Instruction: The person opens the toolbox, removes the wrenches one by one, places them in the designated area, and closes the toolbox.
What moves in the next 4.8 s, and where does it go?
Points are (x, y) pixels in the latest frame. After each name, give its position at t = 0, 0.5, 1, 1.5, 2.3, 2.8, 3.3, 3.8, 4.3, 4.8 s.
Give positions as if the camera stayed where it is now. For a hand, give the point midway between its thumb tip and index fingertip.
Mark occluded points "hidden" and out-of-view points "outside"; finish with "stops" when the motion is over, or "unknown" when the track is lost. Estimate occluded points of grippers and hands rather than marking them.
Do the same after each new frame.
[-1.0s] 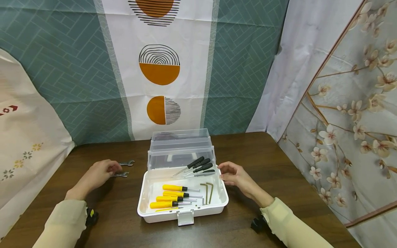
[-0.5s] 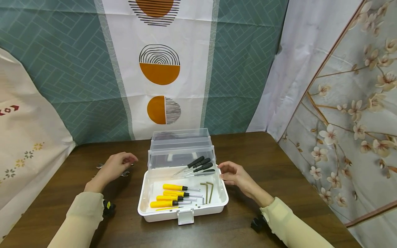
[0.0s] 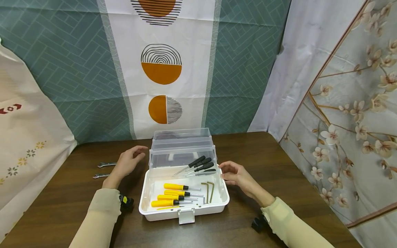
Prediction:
left hand: (143, 152) (145, 150) (147, 149) (148, 149) (150, 151) (150, 149) (148, 143) (145, 140) (143, 139) (142, 139)
right hand: (218, 172) (222, 163) (218, 144) (211, 143) (210, 145) (210, 144) (212, 138) (214, 134) stops

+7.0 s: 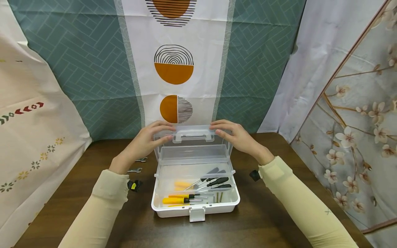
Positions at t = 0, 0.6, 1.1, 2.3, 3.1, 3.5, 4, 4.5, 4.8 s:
white plastic toolbox with clear lid: (195, 173) (195, 175) (195, 178) (195, 182) (195, 184) stops
left hand: (171, 135) (170, 144) (169, 154) (172, 158) (172, 171) (173, 175) (173, 186) (174, 195) (174, 199)
right hand: (211, 131) (212, 137) (215, 146) (217, 155) (218, 168) (219, 172) (219, 181) (218, 192) (217, 195)

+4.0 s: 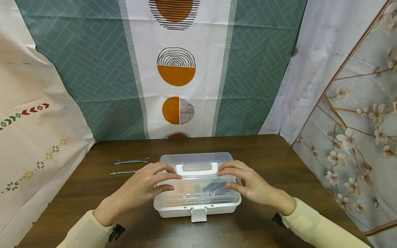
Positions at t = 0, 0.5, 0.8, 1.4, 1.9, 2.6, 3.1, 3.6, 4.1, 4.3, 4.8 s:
left hand: (175, 185) (176, 195) (176, 199) (181, 200) (196, 207) (200, 224) (202, 226) (202, 230) (204, 235) (205, 233) (204, 227)
right hand: (220, 181) (220, 192) (219, 195) (216, 195) stops

